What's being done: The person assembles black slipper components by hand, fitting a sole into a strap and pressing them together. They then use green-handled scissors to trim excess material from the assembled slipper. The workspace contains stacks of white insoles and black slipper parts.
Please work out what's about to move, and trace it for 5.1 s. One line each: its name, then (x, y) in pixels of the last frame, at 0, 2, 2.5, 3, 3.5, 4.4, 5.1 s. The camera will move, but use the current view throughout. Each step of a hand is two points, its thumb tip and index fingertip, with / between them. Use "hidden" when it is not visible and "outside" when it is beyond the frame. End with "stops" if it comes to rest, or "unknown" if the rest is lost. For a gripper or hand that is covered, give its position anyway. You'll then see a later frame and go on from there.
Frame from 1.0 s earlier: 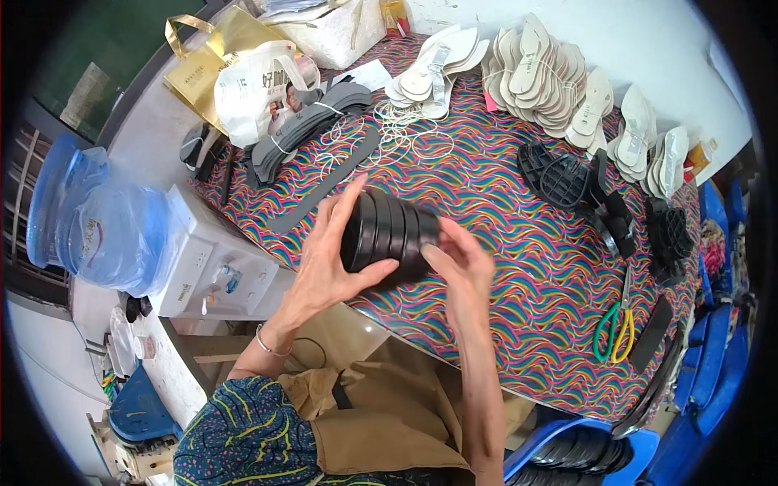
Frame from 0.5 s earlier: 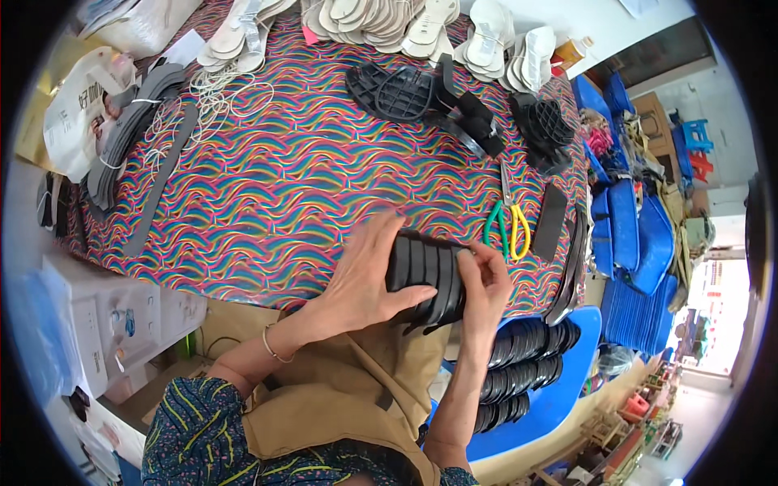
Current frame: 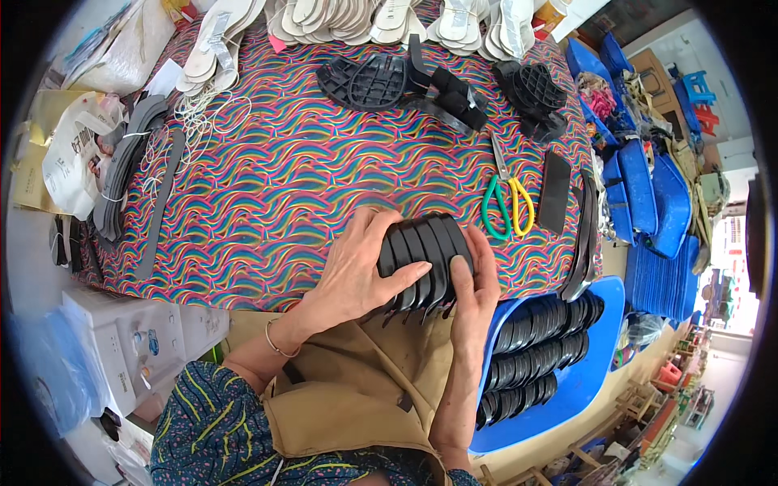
stack of wrapped black heel pieces: (424, 260) (555, 374) (577, 381) (562, 373) (559, 369) (556, 366) (561, 375)
left hand: (415, 271)/(400, 217) (493, 395)/(552, 328) (464, 388)/(504, 378) (460, 382)/(483, 378) stops
right hand: (451, 265)/(474, 229) (528, 389)/(577, 366) (564, 390)/(594, 391) (553, 385)/(580, 372) (549, 378)/(575, 364) (565, 368)/(571, 361) (568, 386)/(570, 383)

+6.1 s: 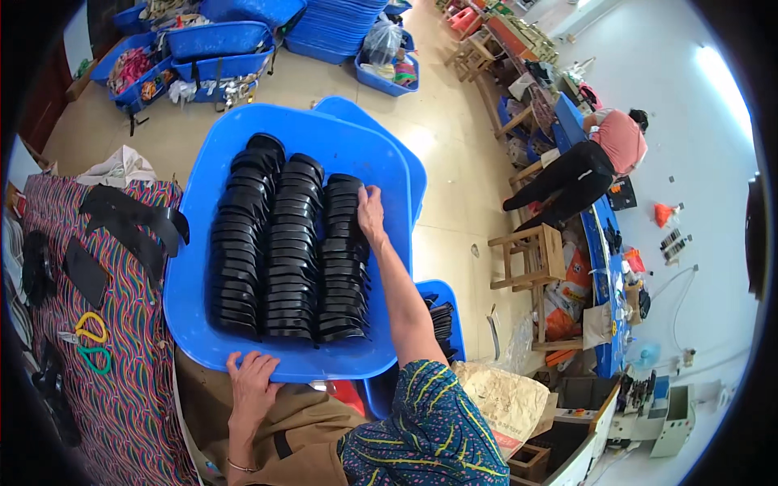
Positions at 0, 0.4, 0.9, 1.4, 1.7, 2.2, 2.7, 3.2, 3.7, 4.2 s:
left hand: (281, 383)/(276, 362) (281, 384)/(274, 363) (282, 384)/(273, 361) (246, 398)/(235, 381) (223, 413)/(212, 401) (178, 446)/(166, 439) outside/(229, 483) (287, 456)/(292, 453) (293, 465)/(298, 462) outside
right hand: (363, 188)/(369, 187) (353, 203)/(362, 194) (354, 201)/(368, 194) (360, 213)/(372, 206) (348, 215)/(363, 201) (153, 388)/(138, 393) (218, 384)/(207, 380) (221, 387)/(218, 384) (204, 382)/(200, 379) (205, 403)/(197, 401)

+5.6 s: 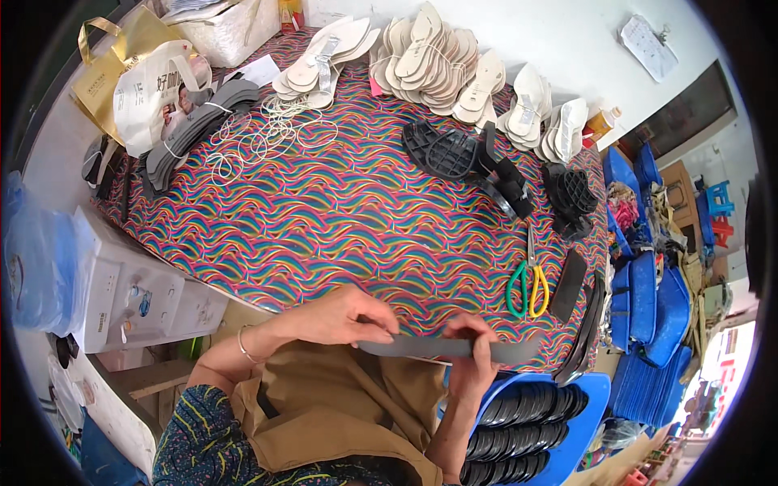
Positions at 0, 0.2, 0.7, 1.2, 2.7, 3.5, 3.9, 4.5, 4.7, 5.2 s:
long gray-black wrapping strip: (440, 347) (422, 343) (415, 338) (412, 325) (444, 283) (425, 267) (417, 252) (429, 271) (435, 277) (431, 291)
black heel piece with grid underside: (512, 185) (512, 185) (512, 185) (512, 185) (514, 185) (508, 185) (513, 185) (505, 154) (502, 149) (525, 81)
left hand: (388, 343)/(397, 333) (369, 304)/(374, 298) (426, 263)/(435, 248) (431, 178)/(437, 158) (513, 185)/(509, 172) (499, 209)/(501, 184) (501, 199)/(499, 179) (520, 131)/(502, 135) (513, 122)/(501, 128) (491, 65)/(505, 53)
right hand: (481, 342)/(461, 317) (486, 375)/(464, 355) (410, 302)/(408, 302) (419, 289)/(416, 296) (503, 250)/(501, 242) (497, 239)/(497, 235) (488, 226)/(492, 223) (489, 240)/(490, 236) (491, 239)/(491, 236) (486, 246)/(490, 235)

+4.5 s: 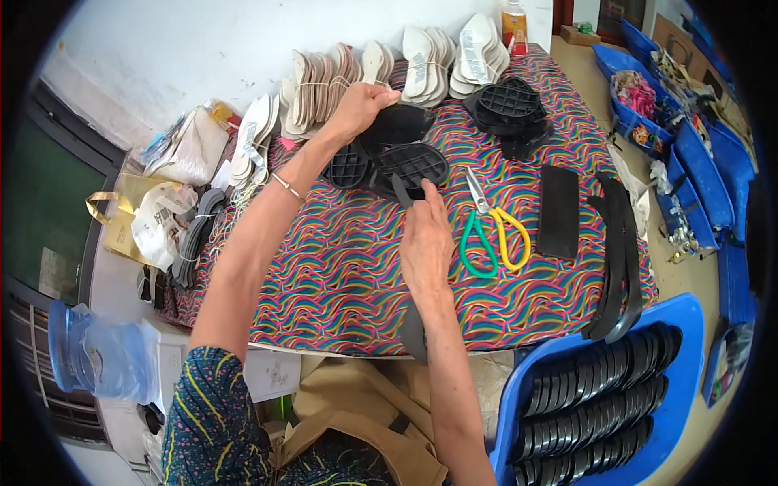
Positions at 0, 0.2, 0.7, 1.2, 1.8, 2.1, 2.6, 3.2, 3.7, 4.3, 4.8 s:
long gray-black wrapping strip: (413, 267) (415, 269) (413, 278) (408, 260) (486, 348) (470, 448) (396, 324) (415, 319) (407, 299) (417, 309) (418, 309)
black heel piece with grid underside: (399, 124) (399, 121) (381, 49) (292, 226) (334, 267) (331, 267) (331, 270) (326, 315) (339, 311) (357, 307) (360, 307)
left hand: (398, 95)/(391, 110) (393, 91)/(390, 104) (345, 63)/(350, 44) (270, 234)/(270, 221) (349, 287)/(338, 271) (319, 256)/(306, 240) (330, 252)/(320, 235) (322, 307)/(317, 279) (341, 296)/(352, 284) (364, 298)/(370, 279) (367, 296)/(373, 277)
right hand: (416, 212)/(418, 208) (416, 211)/(418, 208) (410, 221)/(409, 207) (418, 207)/(406, 200) (502, 338)/(480, 322) (477, 454)/(450, 436) (391, 302)/(389, 305) (406, 308)/(404, 316) (404, 293)/(405, 300) (410, 302)/(411, 282) (413, 304)/(411, 279)

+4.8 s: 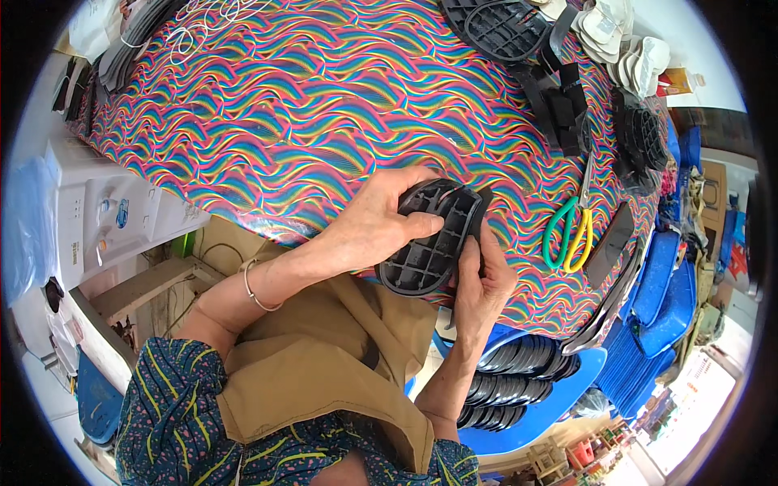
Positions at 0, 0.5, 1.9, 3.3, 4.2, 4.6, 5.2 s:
long gray-black wrapping strip: (470, 255) (464, 266) (410, 258) (395, 308) (384, 310) (381, 307) (383, 292)
black heel piece with grid underside: (430, 238) (437, 225) (379, 249) (374, 269) (374, 265) (378, 261) (381, 266)
left hand: (445, 226)/(453, 196) (453, 209)/(461, 179) (315, 205)/(362, 220) (369, 313)/(387, 230) (352, 311)/(369, 210) (349, 318)/(371, 204) (372, 296)/(380, 186)
right hand: (468, 245)/(478, 213) (461, 277)/(465, 251) (449, 289)/(468, 260) (421, 329)/(451, 284) (408, 328)/(420, 321) (405, 309)/(415, 301) (416, 285)/(415, 286)

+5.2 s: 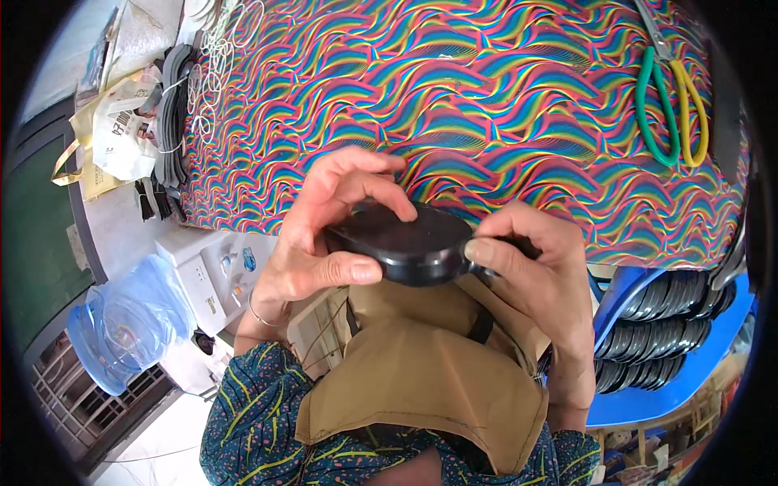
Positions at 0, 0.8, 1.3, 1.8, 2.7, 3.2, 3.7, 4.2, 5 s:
long gray-black wrapping strip: (425, 267) (400, 248) (374, 332) (371, 250) (518, 150) (554, 105) (550, 105) (616, 231) (514, 159)
black heel piece with grid underside: (404, 239) (386, 259) (350, 364) (355, 324) (473, 283) (556, 201) (557, 188) (580, 260) (505, 243)
left hand: (390, 279)/(379, 152) (397, 252)/(431, 237) (359, 352)/(342, 309) (359, 308)/(314, 233) (482, 233)/(487, 131) (498, 178)/(502, 65) (495, 166)/(480, 68) (521, 273)/(537, 226) (500, 247)/(479, 157)
right hand: (478, 246)/(482, 246) (461, 222)/(473, 216) (558, 328)/(568, 299) (504, 313)/(516, 292) (561, 239)/(520, 176) (582, 252)/(566, 176) (550, 264)/(552, 236) (540, 302)/(559, 246) (577, 260)/(565, 193)

